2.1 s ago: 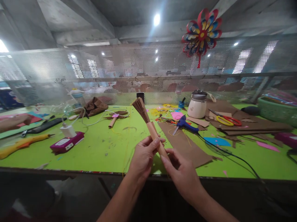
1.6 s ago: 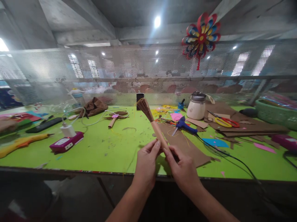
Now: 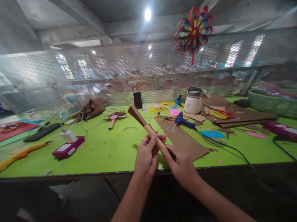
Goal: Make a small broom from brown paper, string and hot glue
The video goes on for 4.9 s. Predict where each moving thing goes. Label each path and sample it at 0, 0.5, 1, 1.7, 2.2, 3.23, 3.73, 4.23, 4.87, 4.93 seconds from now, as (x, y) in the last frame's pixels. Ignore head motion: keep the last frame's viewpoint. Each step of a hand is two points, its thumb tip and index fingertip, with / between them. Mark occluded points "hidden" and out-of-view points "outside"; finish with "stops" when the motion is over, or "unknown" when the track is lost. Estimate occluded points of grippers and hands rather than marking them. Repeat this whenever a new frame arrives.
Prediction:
brown paper broom with yellow string: (150, 131) (151, 131) (151, 135) (155, 137) (155, 138) (149, 130) (149, 122) (149, 124) (154, 128) (154, 127)
long brown paper sheet: (184, 141) (184, 141) (184, 141) (184, 141) (184, 141) (186, 126) (193, 129) (180, 149) (184, 148) (184, 148)
left hand: (158, 136)/(157, 134) (158, 134)/(157, 133) (157, 136)/(158, 136) (162, 138)/(161, 136) (163, 141)/(163, 140) (153, 127)/(154, 126) (153, 120)/(153, 120) (154, 122)/(154, 122) (159, 125)/(158, 126) (159, 125)/(158, 125)
right hand: (165, 151)/(160, 149) (167, 152)/(165, 162) (166, 158)/(162, 163) (170, 165)/(168, 172) (171, 171)/(167, 160) (192, 116)/(192, 120) (184, 116)/(186, 117) (166, 138)/(168, 139) (179, 122)/(179, 119) (177, 123)/(177, 119)

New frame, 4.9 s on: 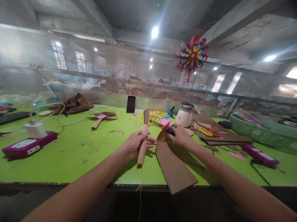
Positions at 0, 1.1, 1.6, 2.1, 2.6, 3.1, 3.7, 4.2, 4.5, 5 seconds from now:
brown paper broom with yellow string: (144, 135) (131, 125) (136, 130) (137, 131) (137, 131) (138, 131) (137, 131) (140, 132) (142, 133) (139, 131)
blue hot glue gun: (171, 130) (172, 130) (172, 130) (172, 130) (172, 130) (172, 130) (172, 130) (172, 130) (175, 127) (178, 121)
long brown paper sheet: (173, 163) (164, 158) (172, 166) (164, 151) (164, 152) (165, 143) (165, 141) (171, 149) stops
left hand: (150, 133)/(149, 133) (136, 124)/(135, 124) (142, 128)/(141, 128) (142, 129)/(142, 128) (141, 129)/(141, 129) (141, 129)/(142, 129) (141, 129)/(142, 129) (145, 130)/(144, 130) stops
right hand: (168, 134)/(168, 130) (152, 154)/(158, 152) (163, 146)/(164, 146) (153, 160)/(158, 153) (156, 155)/(157, 153) (162, 139)/(159, 140) (154, 136)/(155, 137) (175, 136)/(176, 133) (176, 132)/(178, 131) (176, 124)/(173, 134)

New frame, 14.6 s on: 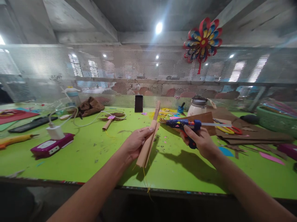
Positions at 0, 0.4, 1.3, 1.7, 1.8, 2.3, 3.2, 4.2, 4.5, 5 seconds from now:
blue hot glue gun: (185, 125) (181, 128) (182, 126) (181, 127) (181, 127) (180, 130) (178, 133) (179, 132) (179, 133) (178, 135)
right hand: (184, 128)/(183, 139) (180, 131)/(182, 142) (181, 129)/(182, 140) (181, 131)/(180, 140) (181, 131)/(180, 140) (181, 133)/(181, 142) (178, 136)/(181, 148) (178, 137)/(183, 147) (177, 138)/(184, 148) (177, 141)/(181, 148)

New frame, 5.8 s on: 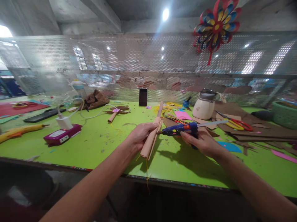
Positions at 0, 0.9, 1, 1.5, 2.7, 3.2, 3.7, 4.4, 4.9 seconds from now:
right hand: (181, 134)/(181, 141) (179, 135)/(181, 141) (179, 136)/(181, 142) (181, 134)/(185, 143) (179, 136)/(180, 141) (179, 138)/(180, 143) (178, 140)/(182, 146) (179, 138)/(186, 147) (180, 138)/(185, 145)

